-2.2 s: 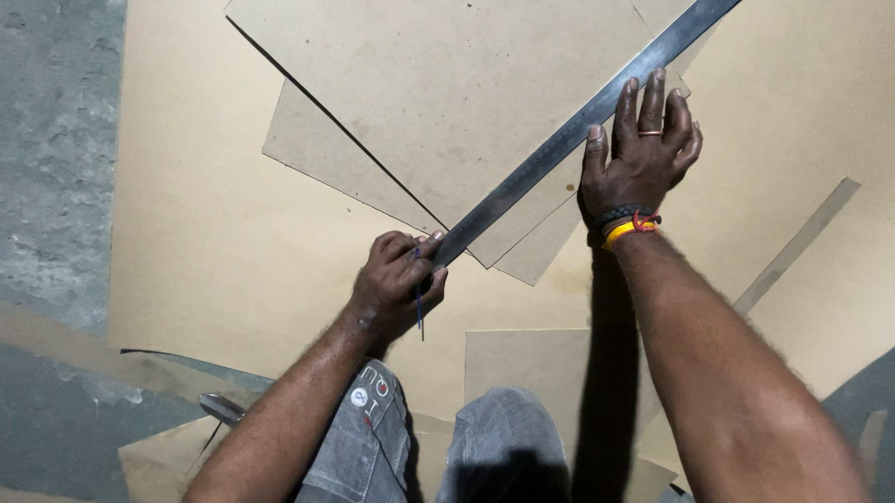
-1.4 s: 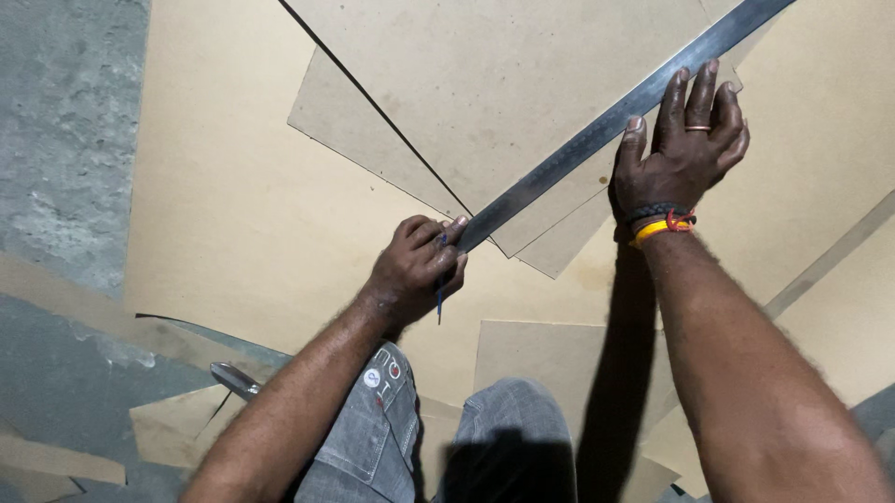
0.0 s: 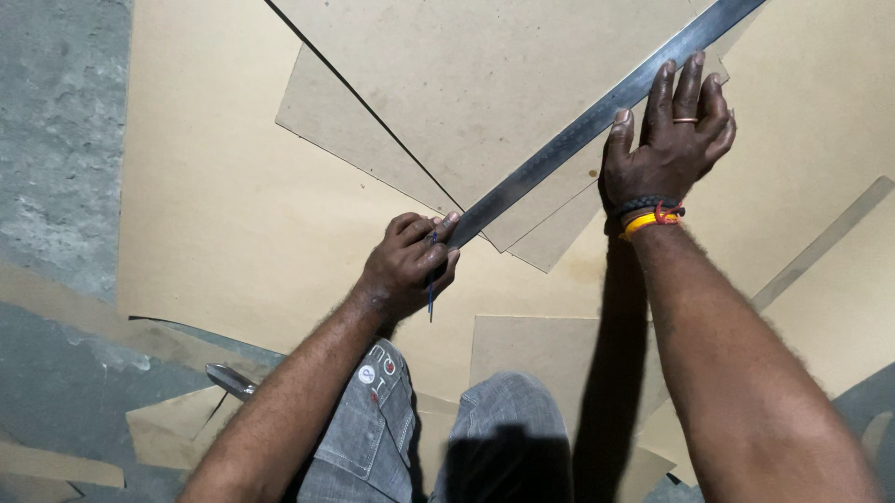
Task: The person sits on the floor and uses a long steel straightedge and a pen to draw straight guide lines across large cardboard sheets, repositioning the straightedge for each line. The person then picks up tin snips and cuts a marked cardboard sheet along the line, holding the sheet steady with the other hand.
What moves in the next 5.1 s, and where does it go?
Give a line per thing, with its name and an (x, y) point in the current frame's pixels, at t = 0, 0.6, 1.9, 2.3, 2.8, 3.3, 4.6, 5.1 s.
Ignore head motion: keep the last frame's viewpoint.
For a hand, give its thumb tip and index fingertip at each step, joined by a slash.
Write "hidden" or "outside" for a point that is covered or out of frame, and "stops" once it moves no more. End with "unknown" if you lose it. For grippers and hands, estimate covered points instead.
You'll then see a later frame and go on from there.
long steel straightedge: (601, 116) (601, 116) (643, 82) (729, 9) (732, 5) (693, 37) (610, 108) (613, 108)
thin blue pen: (431, 282) (431, 281) (458, 218) (660, 11) (671, 24) (612, 94) (457, 240) (538, 168)
left hand: (454, 253)/(443, 255) (453, 254)/(441, 253) (481, 200)/(481, 170) (697, 12)/outside (713, 14)/outside (614, 101)/(617, 88) (472, 224)/(477, 207) (556, 157)/(558, 145)
right hand: (622, 117)/(664, 62) (621, 117)/(663, 62) (556, 168)/(675, 60) (577, 148)/(662, 53) (578, 149)/(655, 72) (575, 151)/(672, 58) (555, 166)/(672, 63) (559, 166)/(670, 65)

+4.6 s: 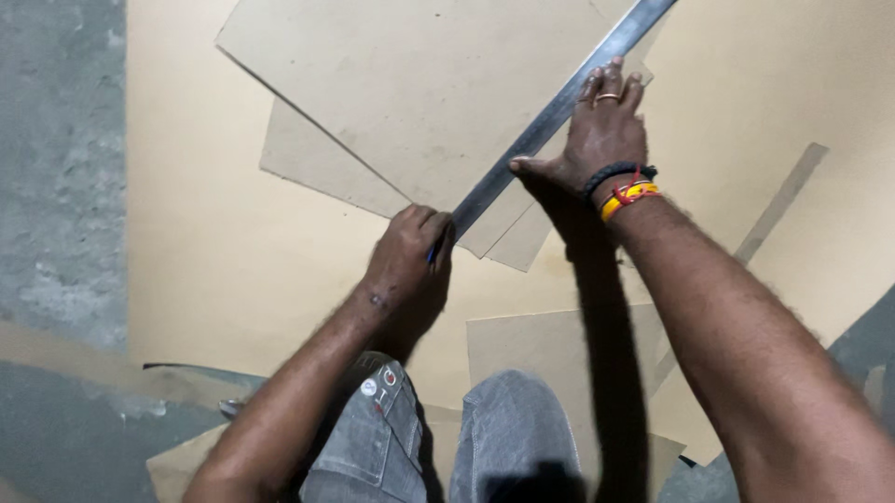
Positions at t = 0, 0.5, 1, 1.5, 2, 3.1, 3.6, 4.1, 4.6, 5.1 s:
long steel straightedge: (557, 115) (560, 114) (554, 119) (547, 129) (584, 76) hidden (508, 125) (255, 174) (172, 155) (172, 155)
thin blue pen: (435, 251) (495, 176) (447, 234) (410, 273) (400, 270) hidden hidden (217, 308) hidden hidden
large metal tin snips: (232, 409) (232, 409) (232, 409) (232, 409) (232, 409) (232, 409) (232, 409) (232, 409) (254, 414) (196, 462)
left hand: (446, 235)/(449, 219) (509, 164)/(509, 153) (461, 216)/(462, 210) (429, 252)/(431, 237) (434, 270)/(408, 214) unknown
right hand: (516, 173)/(604, 69) (521, 173)/(603, 71) (521, 173)/(602, 72) (517, 174)/(600, 73) (511, 173)/(589, 108) (625, 345)/(696, 324) (573, 317)/(609, 301) (574, 295)/(610, 281) (597, 302)/(634, 284) (530, 317)/(571, 294)

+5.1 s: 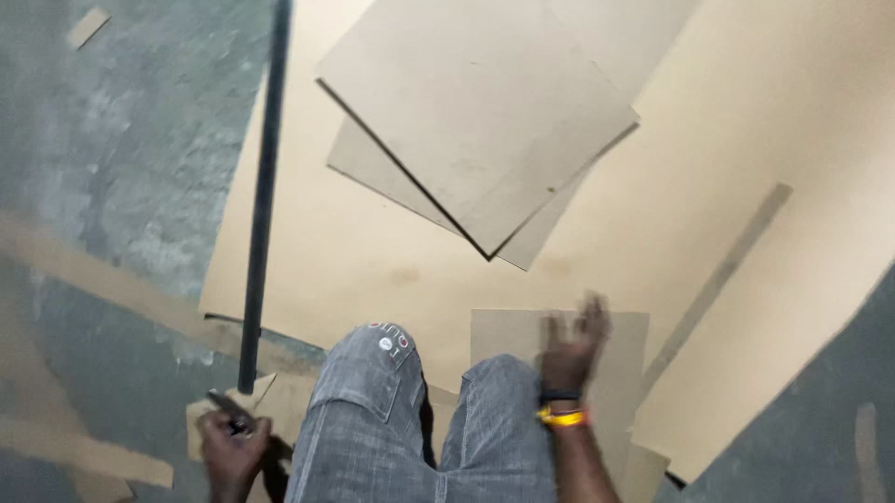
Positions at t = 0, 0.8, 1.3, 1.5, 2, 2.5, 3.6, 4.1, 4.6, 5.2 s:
thin blue pen: hidden (406, 197) (394, 93) (388, 89) (381, 97) (366, 100) (409, 162) (405, 48) (433, 90) (453, 108)
large metal tin snips: (234, 414) (524, 222) (571, 220) (560, 218) (560, 225) stops
left hand: (265, 416)/(228, 414) (421, 179)/(389, 182) (413, 64)/(409, 55) (410, 68)/(405, 55) (397, 80)/(389, 73) (381, 84)/(380, 78) (425, 134)/(426, 131) (430, 33)/(427, 33) (453, 59)/(454, 54) (480, 96)/(478, 91)
right hand: (536, 319)/(573, 301) (467, 273)/(454, 268) (507, 254)/(498, 256) (499, 254)/(490, 259) stops

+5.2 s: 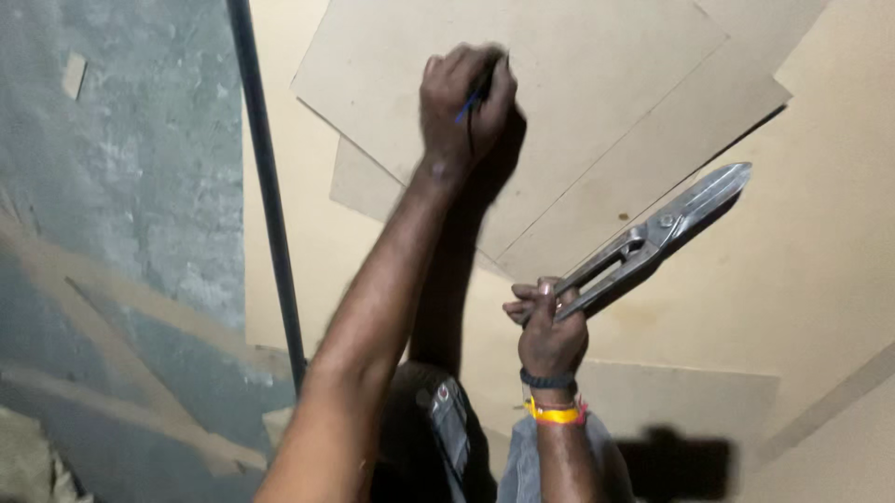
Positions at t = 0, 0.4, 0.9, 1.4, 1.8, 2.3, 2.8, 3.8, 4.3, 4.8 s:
thin blue pen: (471, 102) (379, 207) (356, 234) (381, 225) (408, 216) (421, 221) stops
large metal tin snips: (643, 240) (641, 233) (618, 241) (556, 264) (565, 306) (542, 282) stops
marked cardboard sheet: (534, 87) (534, 87) (399, 104) (367, 92) (384, 125) (391, 136) (404, 148) (401, 160) stops
left hand: (508, 78)/(506, 69) (412, 175)/(379, 185) (382, 194)/(360, 215) (405, 187)/(384, 205) (438, 185)/(403, 187) (445, 189)/(414, 190) (451, 190)/(421, 194) (446, 193)/(417, 194) stops
right hand: (546, 283)/(537, 282) (550, 283)/(538, 282) (545, 300)/(549, 271) (518, 348)/(519, 337) (518, 388)/(539, 362) (509, 371)/(527, 333) (512, 381)/(529, 332) (504, 400)/(516, 338) (502, 401)/(515, 338) (500, 391)/(508, 341)

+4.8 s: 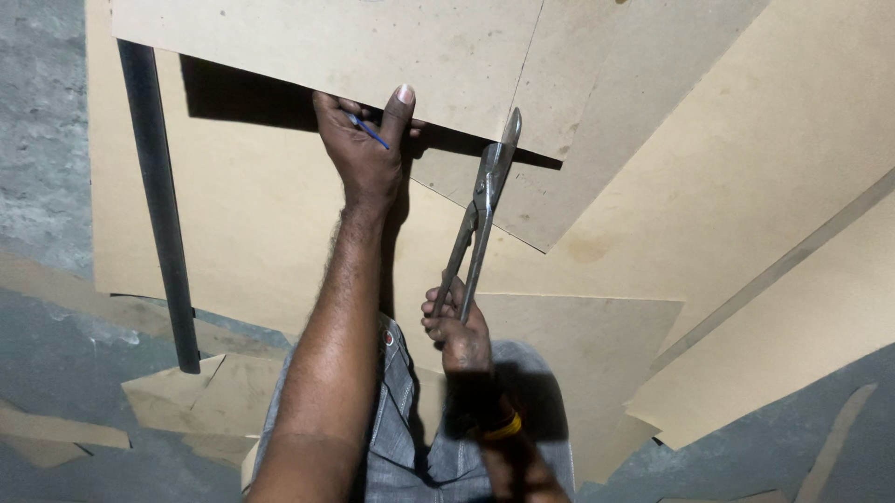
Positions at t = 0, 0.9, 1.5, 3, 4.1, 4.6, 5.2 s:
thin blue pen: (368, 131) (366, 134) (367, 151) (357, 203) (355, 245) (353, 266) (349, 308)
large metal tin snips: (481, 211) (485, 205) (488, 204) (499, 211) (507, 213) (512, 212) (521, 214)
marked cardboard sheet: (357, 38) (355, 32) (357, 19) (366, 23) (370, 56) (368, 75) (377, 114)
left hand: (401, 93)/(361, 92) (402, 97)/(360, 84) (404, 110)/(362, 99) (398, 169)/(355, 152) (395, 211)/(351, 191) (392, 234)/(349, 215) (391, 271)/(352, 251)
right hand: (437, 326)/(442, 277) (437, 320)/(440, 289) (441, 313)/(443, 282) (454, 299)/(454, 279) (452, 299)/(454, 280) (452, 300)/(452, 288) (454, 306)/(454, 282)

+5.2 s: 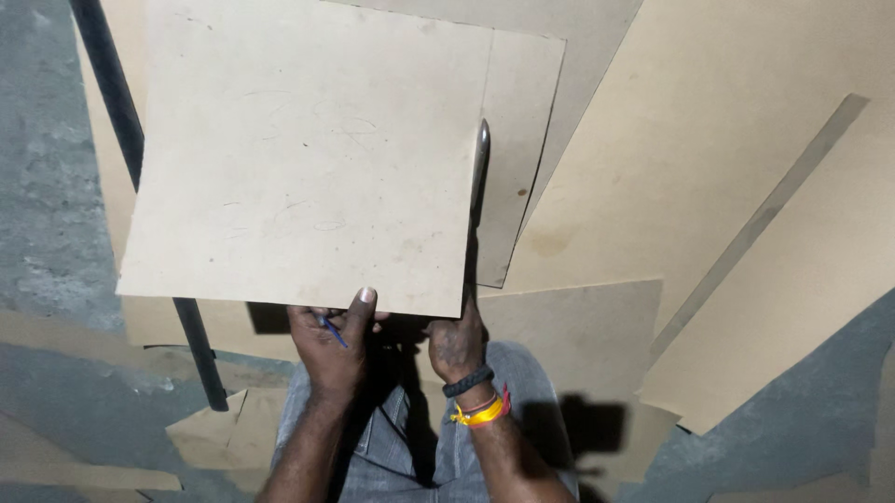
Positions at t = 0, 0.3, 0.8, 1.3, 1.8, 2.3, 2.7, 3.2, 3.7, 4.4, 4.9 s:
thin blue pen: (331, 330) (330, 335) (329, 360) (324, 385) (321, 410) (316, 427) (250, 398) hidden hidden hidden (475, 332)
large metal tin snips: (474, 221) (472, 221) (480, 220) (484, 222) (487, 225) (491, 224) (496, 212) (689, 229) (697, 238) stops
marked cardboard sheet: (310, 156) (305, 156) (308, 178) (308, 198) (307, 218) (315, 242) (258, 230) (5, 251) (28, 271) stops
left hand: (365, 291)/(330, 278) (364, 298)/(329, 285) (363, 320)/(327, 305) (360, 343)/(322, 326) (358, 363)/(324, 349) (355, 381)/(320, 366) (295, 364)/(258, 348) (62, 344)/(44, 362) (461, 331)/(454, 316) (472, 335)/(497, 279) (498, 331)/(517, 288)
right hand: (440, 317)/(439, 294) (439, 306)/(444, 283) (430, 299)/(443, 274) (441, 292)/(440, 274) (456, 285)/(439, 273) (454, 288)/(436, 281) (458, 296)/(460, 275) (512, 263)/(580, 241) (450, 293)/(466, 249) (441, 315)/(445, 272) (434, 304)/(435, 261)

